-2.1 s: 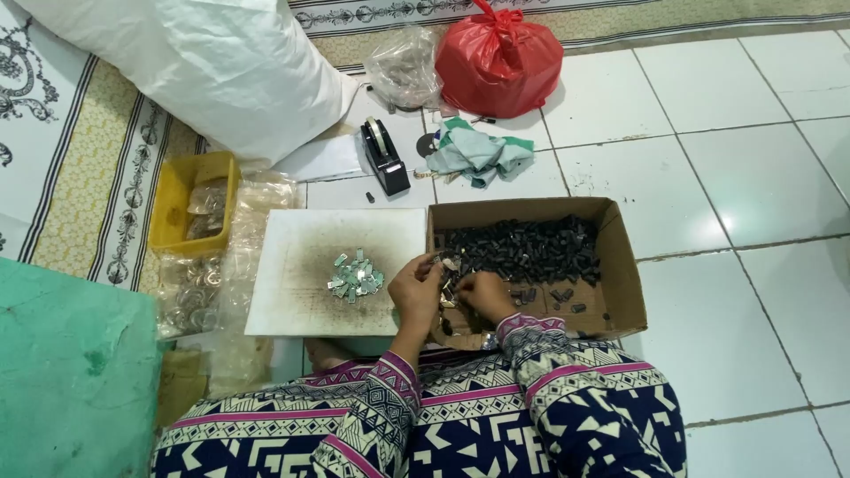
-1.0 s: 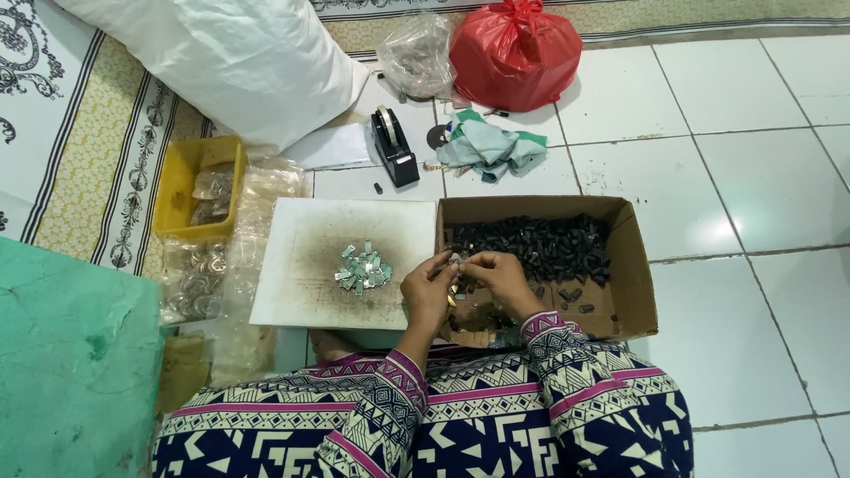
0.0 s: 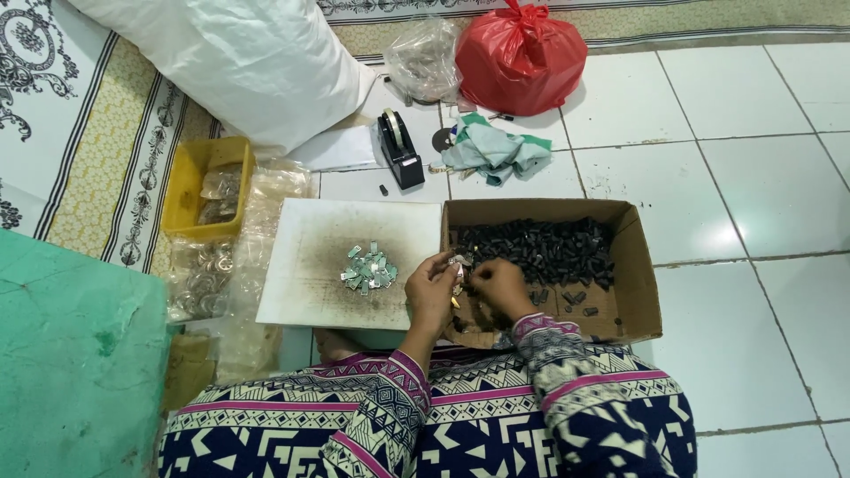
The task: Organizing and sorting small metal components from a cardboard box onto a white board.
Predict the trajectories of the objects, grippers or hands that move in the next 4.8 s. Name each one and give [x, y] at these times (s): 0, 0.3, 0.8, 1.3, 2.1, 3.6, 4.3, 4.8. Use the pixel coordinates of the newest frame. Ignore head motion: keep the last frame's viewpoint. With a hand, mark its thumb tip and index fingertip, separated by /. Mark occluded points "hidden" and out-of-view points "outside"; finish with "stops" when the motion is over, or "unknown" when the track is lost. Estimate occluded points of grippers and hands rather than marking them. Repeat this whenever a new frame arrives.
bunch of small silver-green metal plates: [458, 263] [456, 264] [457, 263] [459, 264] [460, 263] [461, 263] [377, 266] hidden
left hand: [454, 267]/[447, 255] [455, 265]/[447, 254] [460, 267]/[449, 255] [459, 268]/[446, 256] [459, 268]/[449, 254] [459, 266]/[449, 253] [382, 268]/[371, 247] [355, 265]/[350, 257]
right hand: [474, 283]/[476, 278] [464, 269]/[468, 263] [464, 263]/[467, 260] [485, 294]/[480, 280] [483, 287]/[486, 276] [469, 263]/[459, 268] [454, 298]/[452, 282] [460, 293]/[463, 283]

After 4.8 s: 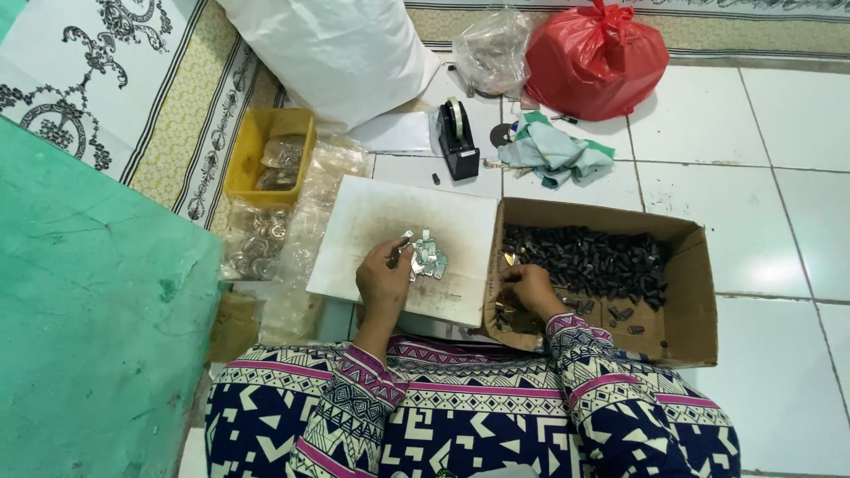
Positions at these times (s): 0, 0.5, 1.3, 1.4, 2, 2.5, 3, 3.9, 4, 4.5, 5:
small silver metal plate: hidden [522, 262] [494, 262] [471, 262] [401, 260] hidden hidden hidden hidden hidden hidden
left hand: [410, 250]/[406, 241] [513, 272]/[502, 259] [493, 273]/[490, 253] [475, 273]/[469, 253] [419, 262]/[407, 250] [507, 292]/[510, 294] [500, 301]/[501, 306] [499, 297]/[501, 301] [500, 296]/[502, 301] [514, 299]/[507, 296] [521, 301]/[520, 296]
right hand: [499, 290]/[503, 280] [525, 265]/[530, 255] [499, 265]/[502, 253] [481, 264]/[484, 253] [508, 258]/[506, 243] [511, 288]/[505, 282] [522, 299]/[520, 289] [528, 296]/[531, 293] [531, 288]/[533, 287] [466, 275]/[471, 271] [482, 250]/[479, 234]

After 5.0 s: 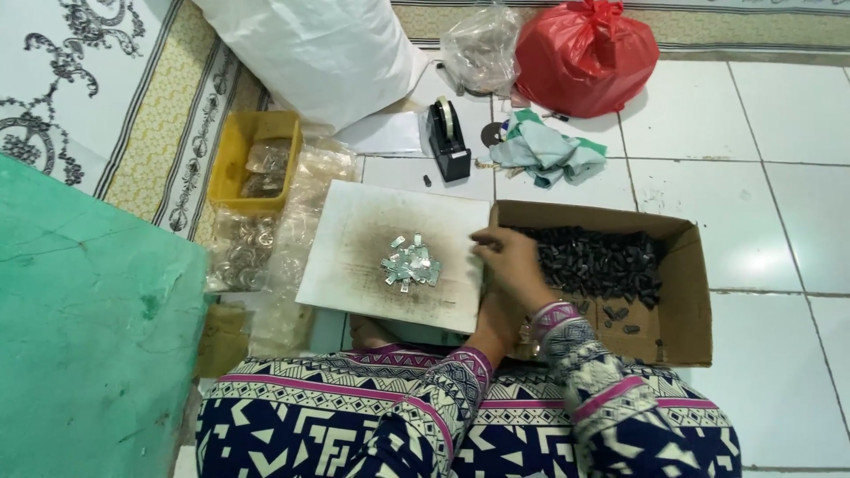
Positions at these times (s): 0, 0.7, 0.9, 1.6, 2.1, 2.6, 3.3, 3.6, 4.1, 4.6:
left hand: [515, 303]/[515, 298] [515, 291]/[515, 286] [518, 290]/[518, 287] [525, 296]/[520, 284] [513, 289]/[512, 275] [517, 289]/[513, 280] [523, 284]/[518, 273] [528, 311]/[527, 298] [514, 308]/[516, 297] [515, 299]/[516, 285]
right hand: [474, 251]/[471, 236] [535, 301]/[534, 297] [571, 294]/[566, 292] [554, 302]/[547, 288] [531, 285]/[536, 280] [529, 286]/[530, 280] [526, 277]/[528, 270] [533, 283]/[521, 268] [544, 272]/[542, 266] [529, 280]/[529, 276]

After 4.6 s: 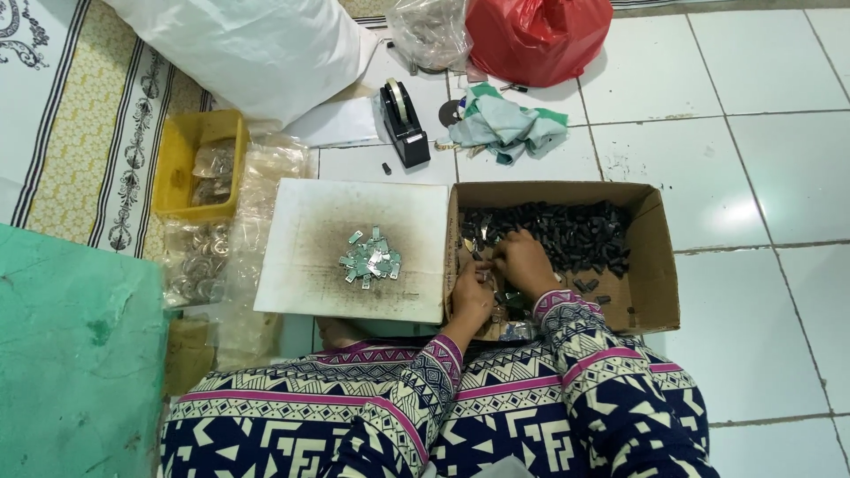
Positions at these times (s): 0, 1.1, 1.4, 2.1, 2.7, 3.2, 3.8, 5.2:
left hand: [487, 283]/[486, 269] [384, 270]/[368, 246] [368, 259]/[358, 244] [487, 288]/[487, 278] [489, 278]/[491, 255] [493, 279]/[491, 259] [488, 278]/[488, 254] [491, 279]/[483, 255]
right hand: [500, 262]/[499, 258] [390, 261]/[397, 252] [401, 252]/[403, 247] [514, 256]/[513, 246] [506, 252]/[506, 242] [499, 253]/[500, 234] [498, 252]/[498, 244] [492, 260]/[488, 246]

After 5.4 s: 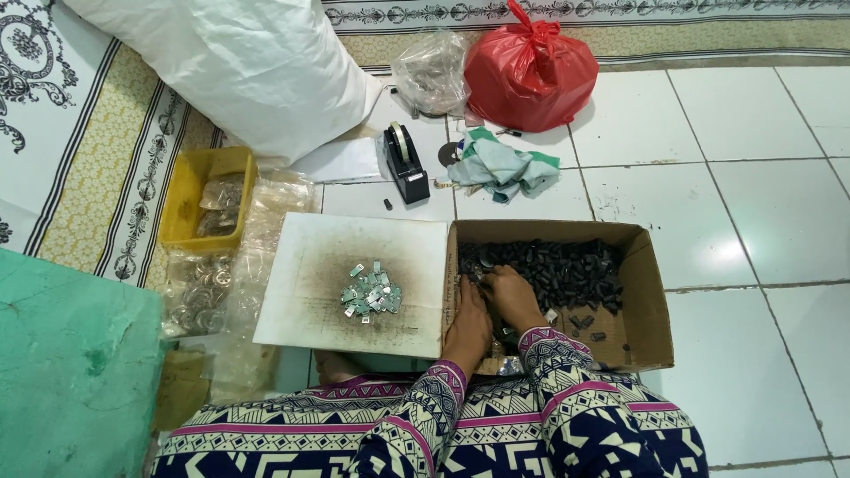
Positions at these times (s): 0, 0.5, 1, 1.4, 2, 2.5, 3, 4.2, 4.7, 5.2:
small silver metal plate: hidden hidden [498, 286] [462, 295] [350, 297] hidden hidden hidden hidden hidden
small handful of silver-green metal plates: hidden hidden hidden hidden hidden hidden hidden [485, 294] [488, 290] [447, 287]
left hand: [487, 312]/[478, 289] [491, 320]/[482, 278] [493, 294]/[488, 287] [462, 306]/[455, 295] [359, 298]/[354, 275] [490, 318]/[496, 307] [489, 301]/[494, 277] [477, 294]/[477, 285] [472, 287]/[478, 282] [496, 290]/[503, 299]
right hand: [487, 292]/[487, 286] [492, 289]/[493, 282] [503, 291]/[502, 286] [469, 302]/[468, 289] [426, 276]/[420, 257] [517, 290]/[509, 283] [508, 285]/[504, 285] [503, 290]/[499, 282] [492, 296]/[490, 286] [507, 296]/[499, 286]

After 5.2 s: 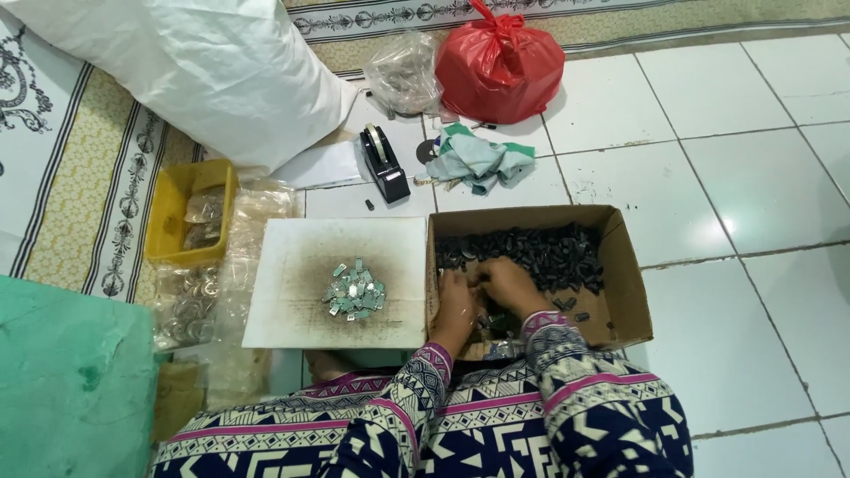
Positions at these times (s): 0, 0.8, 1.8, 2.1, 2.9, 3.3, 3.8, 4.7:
small handful of silver-green metal plates: [422, 281] [344, 281] hidden hidden hidden hidden hidden hidden
left hand: [470, 280]/[479, 289] [345, 290]/[341, 273] [455, 298]/[450, 292] [466, 308]/[449, 284] [458, 307]/[439, 280] [459, 317]/[451, 291] [458, 317]/[449, 299] [459, 320]/[457, 315]
right hand: [483, 286]/[476, 277] [367, 301]/[362, 282] [445, 279]/[447, 266] [444, 277]/[446, 264] [444, 274]/[448, 264] [451, 272]/[448, 264] [443, 275]/[446, 271] [446, 276]/[439, 264]

